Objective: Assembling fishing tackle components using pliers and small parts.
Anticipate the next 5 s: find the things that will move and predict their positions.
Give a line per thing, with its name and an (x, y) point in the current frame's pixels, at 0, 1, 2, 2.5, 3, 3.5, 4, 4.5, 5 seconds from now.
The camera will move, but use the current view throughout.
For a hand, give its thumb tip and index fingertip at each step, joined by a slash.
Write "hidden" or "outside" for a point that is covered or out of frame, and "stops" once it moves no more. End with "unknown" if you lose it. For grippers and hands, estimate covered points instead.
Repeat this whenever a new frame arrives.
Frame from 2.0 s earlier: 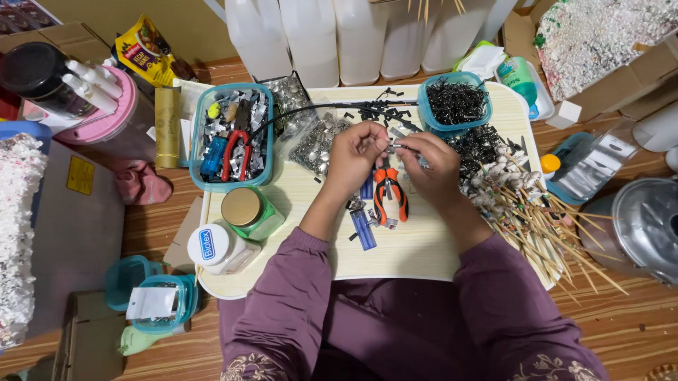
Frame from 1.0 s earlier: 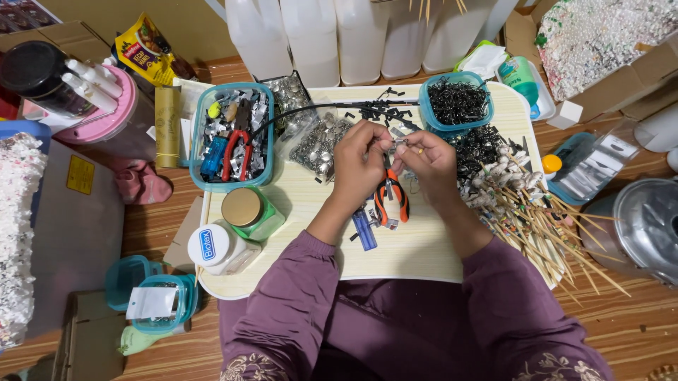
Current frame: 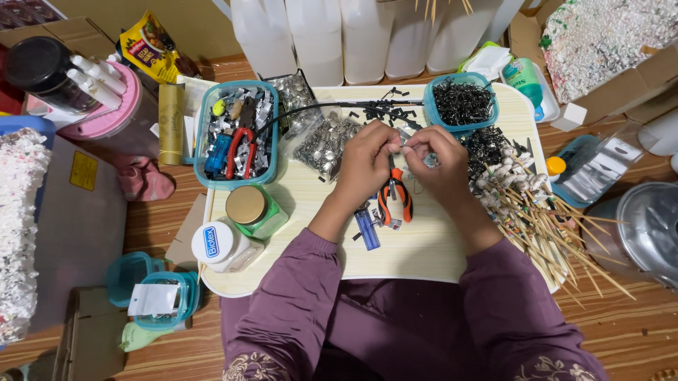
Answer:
small metal swivel with dark wrap: (403, 147) (402, 156) (391, 140) (390, 140) (388, 136) stops
left hand: (399, 140)/(398, 147) (403, 148)/(402, 153) (391, 133)/(390, 138) (390, 133)/(389, 138) (386, 132)/(386, 135) (383, 125)/(383, 126) (386, 126)/(385, 126) stops
right hand: (407, 147)/(410, 147) (407, 149)/(407, 163) (416, 132)/(419, 132) (417, 134)/(420, 134) (395, 144)/(393, 139) (392, 136)/(392, 128) (393, 135)/(395, 127) (402, 130)/(398, 123) (403, 132)/(401, 126)

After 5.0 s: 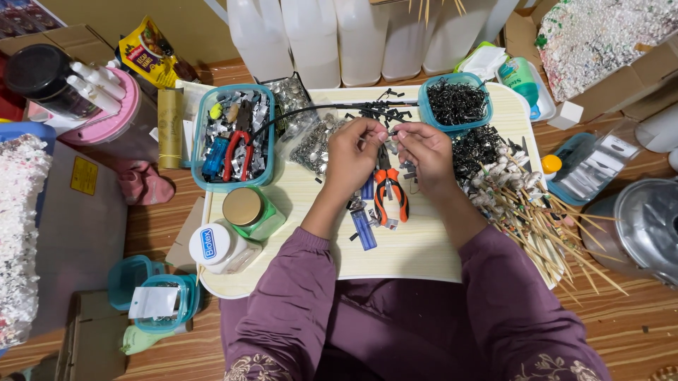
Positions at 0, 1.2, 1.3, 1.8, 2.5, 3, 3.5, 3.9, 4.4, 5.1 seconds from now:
blue lighter: (368, 188) (368, 188) (368, 188) (368, 188) (362, 177) (383, 149) (394, 145) (397, 158) stops
small metal swivel with dark wrap: (388, 134) (389, 135) (389, 135) (366, 127) (370, 129) (371, 125) (378, 125) (384, 129) (391, 129) (397, 137)
left hand: (384, 132)/(384, 132) (385, 131)/(386, 130) (385, 131)/(386, 130) (365, 123)/(365, 123) (367, 126)/(369, 124) (363, 120)/(364, 118) (370, 123)/(370, 123) (373, 126)/(372, 127) (383, 128)/(383, 127) (390, 135)/(392, 134)
right hand: (399, 134)/(397, 127) (396, 139)/(396, 130) (396, 138)/(396, 130) (364, 166)/(381, 167) (356, 187)/(374, 181) (384, 142)/(385, 138) (392, 142)/(389, 135) (409, 129)/(387, 162) (406, 131)/(386, 167) (408, 136)/(387, 163)

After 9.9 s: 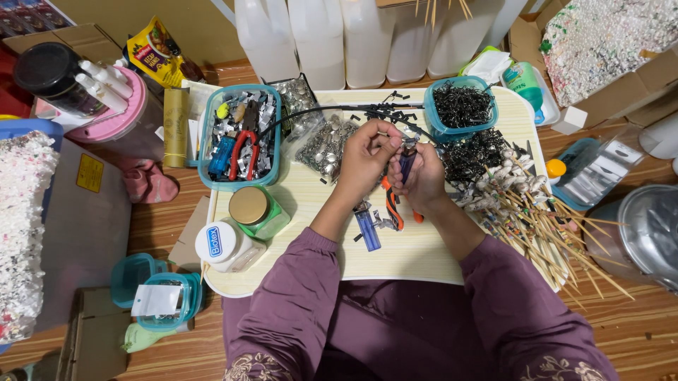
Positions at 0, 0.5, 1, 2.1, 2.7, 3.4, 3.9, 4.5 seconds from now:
orange-handled needle-nose pliers: (394, 194) (394, 194) (394, 194) (393, 182) (427, 161) (417, 167) stops
blue lighter: (407, 161) (407, 161) (408, 161) (372, 194) stops
small metal swivel with dark wrap: (406, 139) (406, 139) (405, 138) (382, 131) (393, 123) (392, 119) (396, 117) (398, 120)
left hand: (398, 137)/(399, 133) (399, 137)/(400, 132) (397, 135)/(398, 132) (375, 123)/(377, 122) (386, 123)/(388, 122) (378, 118)/(382, 119) (388, 122)/(392, 124) (388, 123)/(393, 126)
right hand: (416, 142)/(395, 167) (415, 142)/(396, 168) (416, 142)/(394, 165) (388, 197)/(409, 199) (422, 178)/(427, 186) (407, 177)/(404, 178) (407, 175)/(402, 175) (406, 176)/(401, 186)

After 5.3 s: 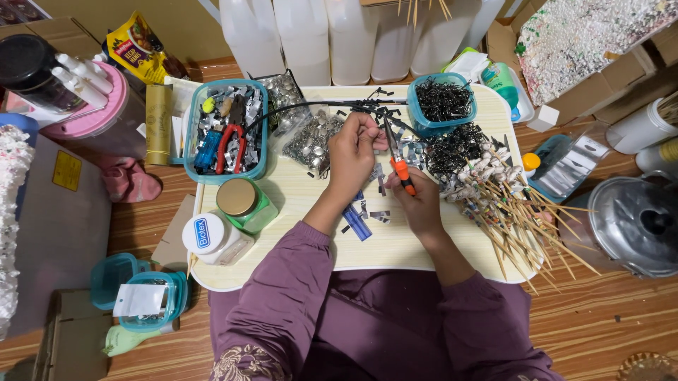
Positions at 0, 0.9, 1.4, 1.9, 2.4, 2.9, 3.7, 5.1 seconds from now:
orange-handled needle-nose pliers: (400, 167) (400, 168) (398, 169) (402, 170) (387, 164) (381, 163) (400, 181) (400, 181)
small metal swivel with dark wrap: (382, 124) (382, 124) (380, 121) (382, 127) (361, 121) (366, 122) hidden hidden
left hand: (371, 126)/(376, 129) (369, 124)/(374, 127) (370, 126)/(376, 130) (373, 128)/(378, 130) (351, 116)/(354, 118) (360, 116)/(360, 118) (418, 144)/(417, 142) (333, 173)/(337, 171)
right hand: (392, 174)/(385, 186) (391, 176)/(386, 186) (391, 178)/(390, 193) (392, 180)/(392, 192) (389, 177)/(403, 185) (379, 176)/(395, 176) (458, 118)/(455, 120) (355, 181)/(362, 178)

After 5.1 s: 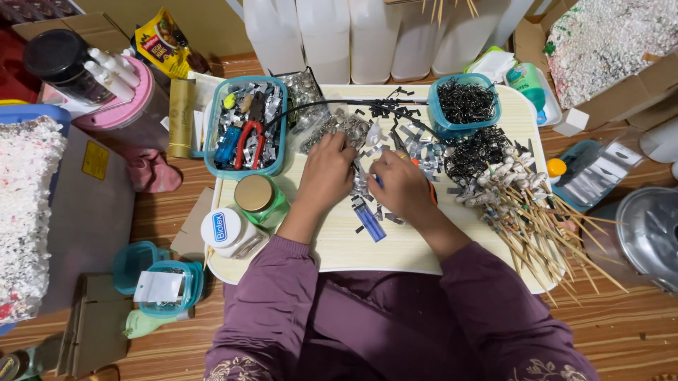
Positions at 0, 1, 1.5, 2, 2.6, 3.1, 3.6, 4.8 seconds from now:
blue lighter: (377, 182) hidden hidden hidden hidden (389, 190) stops
small metal swivel: hidden (343, 134) (337, 134) (337, 132) (355, 144) (372, 151) stops
left hand: (348, 168)/(351, 166) (344, 136)/(342, 135) (329, 131)/(331, 129) (331, 132)/(334, 131) (353, 141)/(354, 139) (369, 153)/(370, 148) (366, 154)/(370, 145) (369, 156)/(366, 141)
right hand: (368, 177)/(376, 175) (360, 182)/(357, 176) (355, 178)/(353, 184) (355, 178)/(352, 181) (371, 183)/(377, 186) (382, 155)/(377, 150) (382, 157)/(378, 158) (383, 153)/(379, 151)

